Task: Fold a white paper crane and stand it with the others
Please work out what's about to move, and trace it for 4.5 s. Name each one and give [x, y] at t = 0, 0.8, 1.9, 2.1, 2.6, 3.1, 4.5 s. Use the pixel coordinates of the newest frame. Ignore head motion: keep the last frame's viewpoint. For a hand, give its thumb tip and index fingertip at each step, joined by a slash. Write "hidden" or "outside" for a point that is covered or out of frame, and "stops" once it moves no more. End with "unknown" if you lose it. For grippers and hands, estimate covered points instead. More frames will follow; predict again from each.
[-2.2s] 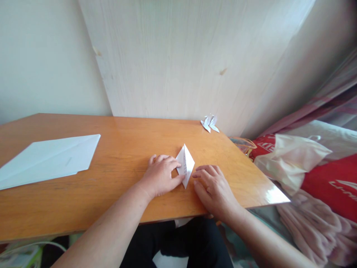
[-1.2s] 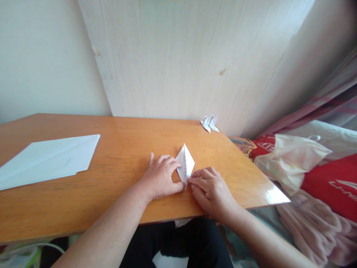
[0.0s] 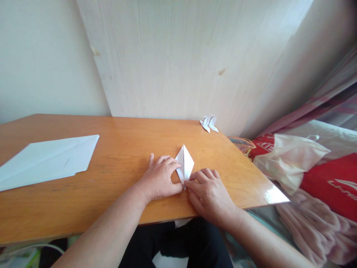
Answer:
left hand: [181, 186]/[183, 169] [185, 180]/[182, 170] [185, 182]/[187, 167] [184, 182]/[188, 168] [186, 182]/[188, 171] [185, 183]/[188, 169] [185, 180]/[195, 166]
right hand: [190, 190]/[186, 189] [191, 192]/[187, 191] [191, 174]/[183, 169] [191, 171]/[182, 170] [182, 150]/[179, 151] [183, 143]/[181, 143] [176, 147]/[177, 145]

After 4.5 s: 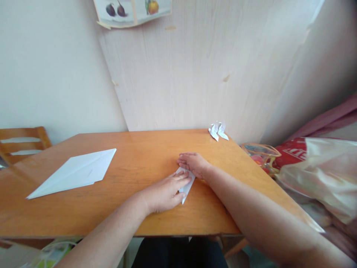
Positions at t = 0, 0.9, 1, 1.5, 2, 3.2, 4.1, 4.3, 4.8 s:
left hand: [185, 194]/[196, 179] [203, 215]/[192, 187] [206, 223]/[192, 190] [208, 257]/[192, 202] outside/[191, 214] [176, 173]/[177, 175] [178, 182]/[179, 175] [179, 186]/[178, 176] [180, 194]/[181, 182]

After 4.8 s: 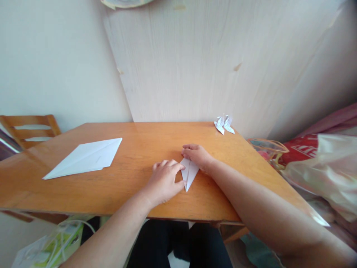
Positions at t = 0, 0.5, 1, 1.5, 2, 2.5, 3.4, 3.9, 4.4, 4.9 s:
left hand: [183, 183]/[185, 171] [182, 186]/[186, 176] [182, 179]/[187, 173] [187, 175]/[192, 172] [187, 175]/[193, 172] [187, 176]/[196, 169] [189, 181]/[195, 171] [190, 178]/[194, 173] stops
right hand: [183, 154]/[181, 150] [184, 154]/[181, 152] [183, 152]/[185, 155] [184, 145]/[185, 149] [191, 142]/[192, 146] [199, 162]/[202, 165] [201, 168]/[205, 169] [198, 177]/[202, 179] [193, 187]/[198, 188] [192, 182]/[198, 186]

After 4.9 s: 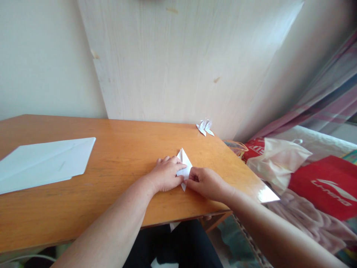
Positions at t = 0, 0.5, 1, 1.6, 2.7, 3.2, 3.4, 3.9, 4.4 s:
left hand: [183, 177]/[187, 173] [183, 177]/[188, 173] [180, 174]/[185, 163] [174, 170]/[179, 167] [180, 171]/[183, 168] [177, 171]/[183, 172] [177, 170]/[183, 171] [170, 166]/[177, 156] [170, 167]/[178, 163]
right hand: [187, 182]/[193, 185] [188, 186]/[192, 187] [197, 168]/[196, 170] [194, 169]/[189, 168] [188, 174]/[186, 174] [198, 167]/[190, 165] [197, 168]/[188, 163] [194, 173]/[189, 172] [187, 179]/[189, 179]

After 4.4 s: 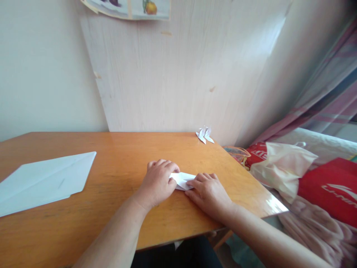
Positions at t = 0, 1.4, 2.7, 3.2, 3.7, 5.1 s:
left hand: [170, 180]/[178, 175] [173, 180]/[176, 182] [178, 186]/[179, 188] [180, 188]/[179, 192] [178, 186]/[178, 191] [178, 183]/[175, 187]
right hand: [188, 191]/[190, 191] [197, 188]/[193, 183] [194, 187]/[193, 188] [192, 188]/[192, 192] [191, 188]/[191, 191] [193, 184]/[192, 185]

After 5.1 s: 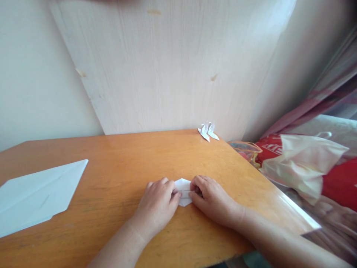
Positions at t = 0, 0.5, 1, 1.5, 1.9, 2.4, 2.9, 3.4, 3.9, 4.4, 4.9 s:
left hand: [177, 193]/[175, 198] [177, 193]/[175, 198] [177, 193]/[175, 199] [177, 192]/[175, 199] [177, 192]/[175, 198] [177, 192]/[175, 197] [176, 192]/[172, 198] [168, 189]/[167, 199] [168, 192]/[165, 198] [180, 194]/[169, 198] [172, 196]/[166, 199]
right hand: [196, 194]/[195, 195] [195, 193]/[194, 196] [195, 194]/[194, 196] [195, 193]/[194, 196] [194, 193]/[191, 196] [192, 199]/[189, 201] stops

